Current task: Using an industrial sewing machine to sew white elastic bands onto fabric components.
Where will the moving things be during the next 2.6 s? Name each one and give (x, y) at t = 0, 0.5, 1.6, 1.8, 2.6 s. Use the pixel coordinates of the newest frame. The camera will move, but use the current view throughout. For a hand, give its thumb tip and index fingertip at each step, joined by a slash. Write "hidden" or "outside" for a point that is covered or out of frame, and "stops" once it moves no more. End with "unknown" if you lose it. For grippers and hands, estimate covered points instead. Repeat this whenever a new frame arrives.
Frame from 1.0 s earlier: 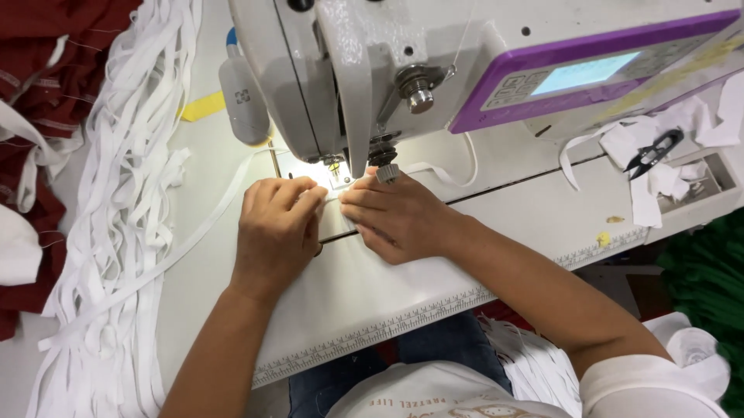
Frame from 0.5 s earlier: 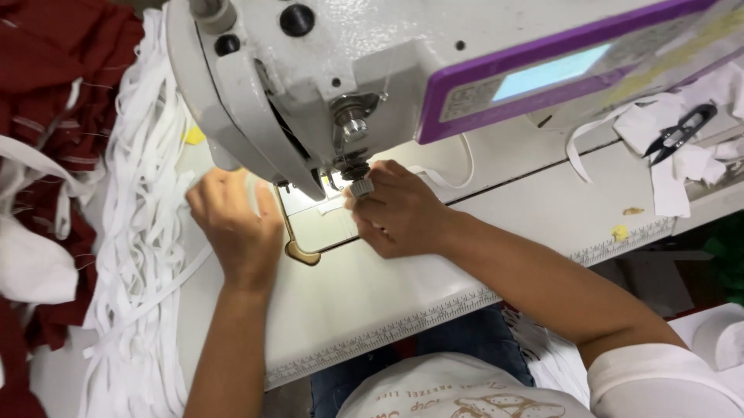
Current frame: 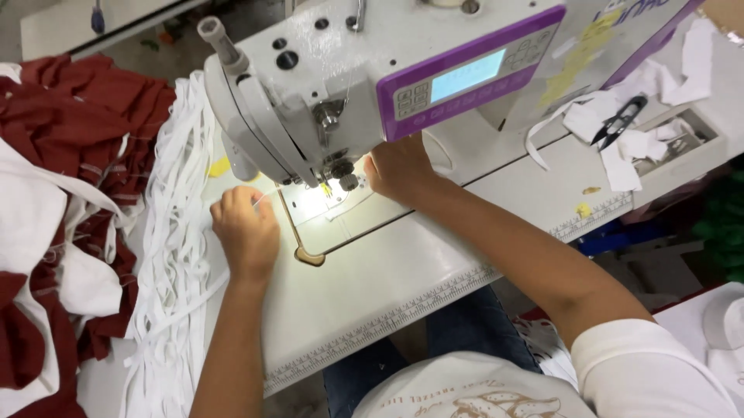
white elastic band: (345, 207) (381, 391) hidden hidden hidden
left hand: (262, 203)/(258, 204) (301, 389)/(305, 365) unknown
right hand: (376, 160)/(371, 151) (401, 405)/(413, 397) (718, 320)/(709, 314) (607, 271)/(596, 262) (419, 188)/(407, 177)

